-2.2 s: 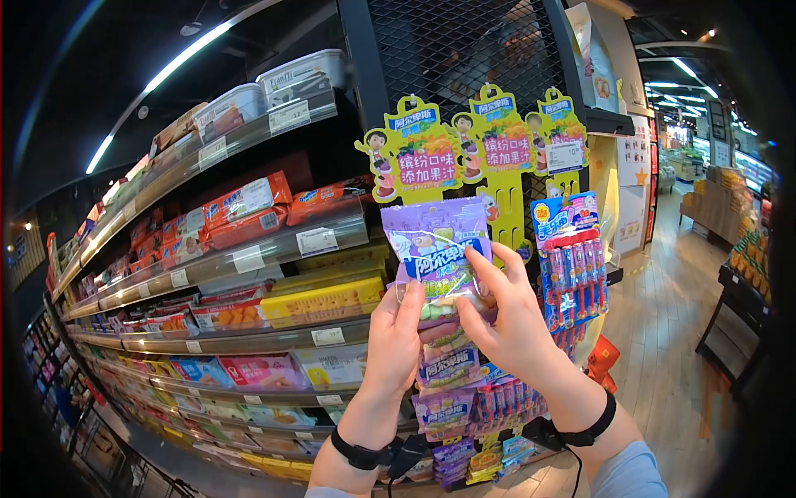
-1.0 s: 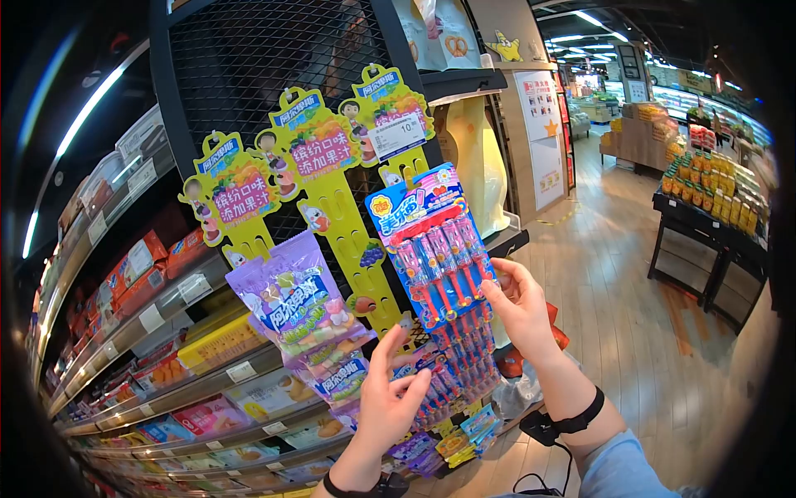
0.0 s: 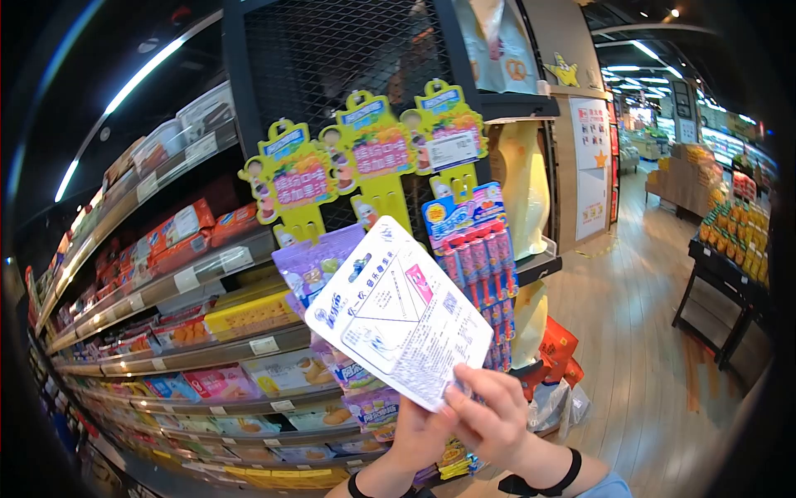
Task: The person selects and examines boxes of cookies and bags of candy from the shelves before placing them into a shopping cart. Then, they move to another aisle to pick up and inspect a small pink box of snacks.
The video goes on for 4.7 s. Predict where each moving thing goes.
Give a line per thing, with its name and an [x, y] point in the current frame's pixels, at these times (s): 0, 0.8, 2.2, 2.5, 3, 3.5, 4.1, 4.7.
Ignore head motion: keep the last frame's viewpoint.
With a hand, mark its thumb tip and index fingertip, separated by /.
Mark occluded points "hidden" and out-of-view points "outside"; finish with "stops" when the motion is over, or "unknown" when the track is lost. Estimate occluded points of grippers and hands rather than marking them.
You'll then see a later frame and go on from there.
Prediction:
blue card pack of whistle lollipops: [399, 314] [407, 345] [422, 346] [422, 347] [425, 346] [461, 338] [481, 241] [481, 254]
left hand: [445, 403]/[430, 349] [354, 381]/[400, 362] [341, 378]/[402, 361] [340, 379]/[399, 361] [340, 380]/[400, 362] [424, 434]/[439, 372] [489, 360]/[476, 302] [486, 365]/[476, 315]
right hand: [453, 410]/[453, 388] [451, 398]/[448, 372] [459, 397]/[453, 373] [457, 398]/[452, 374] [456, 401]/[452, 377] [450, 414]/[447, 385] [522, 283]/[504, 259] [520, 296]/[503, 278]

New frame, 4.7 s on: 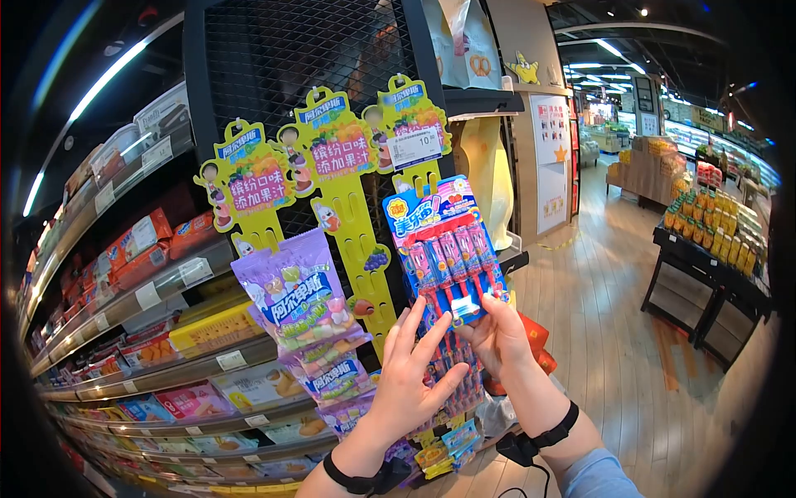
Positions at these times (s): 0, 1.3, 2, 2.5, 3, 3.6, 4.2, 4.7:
blue card pack of whistle lollipops: [445, 253] [422, 321] stops
light blue candy bag: [459, 438] [459, 438] [459, 438] [459, 438] [459, 438] [462, 436] [470, 437] [458, 455]
left hand: [463, 367]/[449, 317] outside outside outside [440, 492]/[429, 483] [449, 444]/[444, 445] [454, 449]/[450, 447] [490, 483]/[455, 467]
right hand: [492, 294]/[473, 277] [497, 444]/[497, 457] outside outside [487, 437]/[486, 430] [474, 424]/[476, 419] [487, 425]/[489, 422] [483, 458]/[482, 454]

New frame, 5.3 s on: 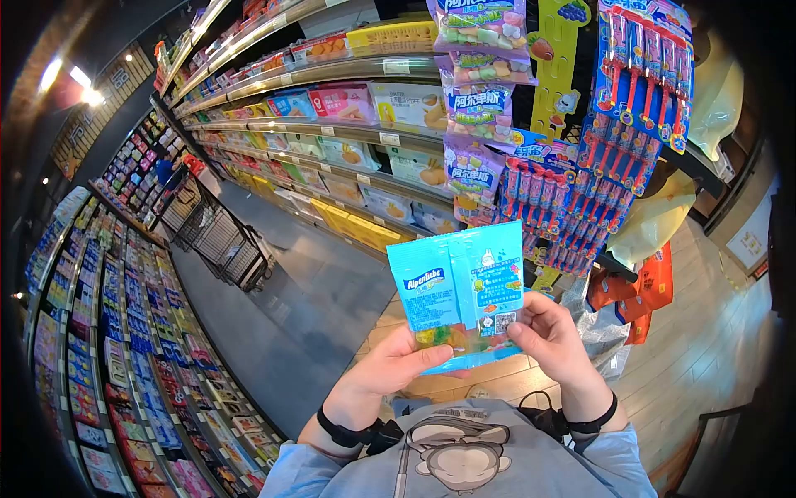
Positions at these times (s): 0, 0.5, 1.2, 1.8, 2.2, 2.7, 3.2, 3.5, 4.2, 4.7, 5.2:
light blue candy bag: [460, 296] [472, 310] [493, 314] [511, 306] [529, 322] [538, 295] stops
left hand: [446, 349]/[466, 318] [464, 364]/[482, 321] [484, 363]/[496, 322] [506, 317]/[503, 312] [522, 305]/[524, 306] [529, 289]/[527, 292] [532, 280]/[531, 278] [529, 283]/[529, 277] [540, 289]/[537, 282] stops
right hand: [511, 328]/[503, 305] [535, 300]/[525, 294] [543, 281]/[532, 276] [521, 331]/[523, 308] [541, 323]/[539, 321] [551, 295]/[551, 297] [556, 286]/[557, 287] [553, 288]/[554, 291] [554, 292]/[554, 294] [554, 286]/[557, 293] [552, 293]/[554, 297]

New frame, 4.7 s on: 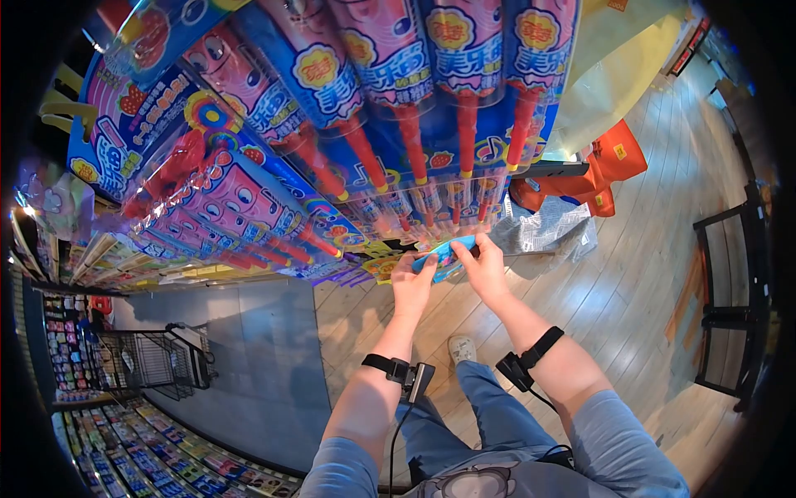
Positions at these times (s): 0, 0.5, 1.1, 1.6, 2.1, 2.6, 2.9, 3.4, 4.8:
yellow candy bag: [378, 268] [378, 268] [378, 268] [378, 268] [378, 268] [378, 268] [382, 271] [374, 278] [348, 397]
left hand: [435, 255]/[430, 256] [434, 265]/[422, 249] [434, 257]/[424, 245] [432, 261]/[422, 249] [398, 320]/[394, 311] [358, 392]/[358, 385] [346, 395]/[346, 390] [346, 386]/[347, 380] [358, 390]/[353, 368]
right hand: [455, 245]/[466, 250] [459, 254]/[466, 256] [459, 252]/[467, 257] [460, 260]/[468, 261] [469, 273]/[472, 260] [400, 292]/[411, 271] [397, 275]/[421, 258] [397, 275]/[419, 270] [390, 361]/[389, 355]

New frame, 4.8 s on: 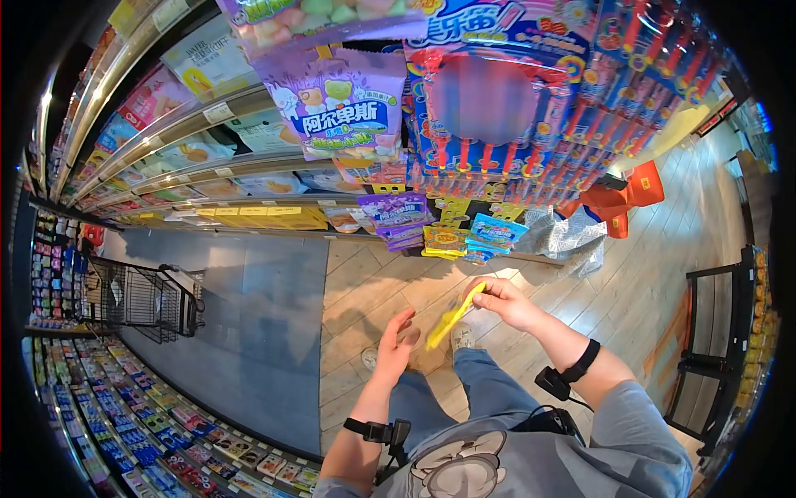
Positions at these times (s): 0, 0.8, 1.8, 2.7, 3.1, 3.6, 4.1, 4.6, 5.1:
yellow candy bag: [455, 316] [516, 427] [605, 490] [447, 314] [445, 282] [449, 231] [451, 225] [451, 229] [450, 233]
left hand: [419, 333]/[414, 313] [447, 445]/[435, 399] outside/[436, 439] [413, 326]/[427, 326] [431, 280]/[425, 268] [438, 230]/[434, 234] [441, 223]/[435, 225] stops
right hand: [472, 299]/[467, 295] [541, 411]/[520, 332] [577, 463]/[575, 385] [472, 299]/[465, 298] [462, 272]/[459, 271] [465, 229]/[473, 233] [466, 220]/[473, 223] [461, 227]/[465, 227] [458, 228]/[461, 230]

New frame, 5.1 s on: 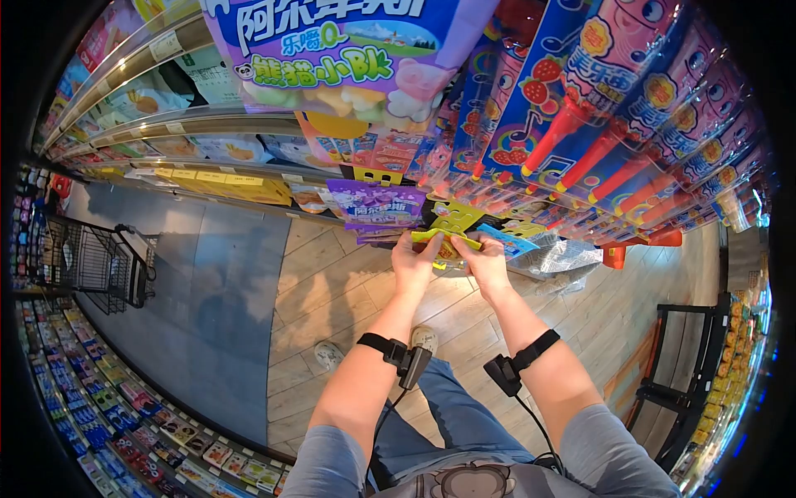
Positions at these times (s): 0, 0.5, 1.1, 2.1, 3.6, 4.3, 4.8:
yellow candy bag: [446, 247] [442, 249] [435, 252] [395, 260] hidden hidden hidden
left hand: [437, 236]/[432, 233] [435, 241]/[429, 241] [426, 250]/[418, 243] [333, 226]/[326, 229] unknown
right hand: [455, 240]/[458, 242] [454, 240]/[454, 244] [454, 248]/[461, 240] [401, 227]/[413, 226] unknown

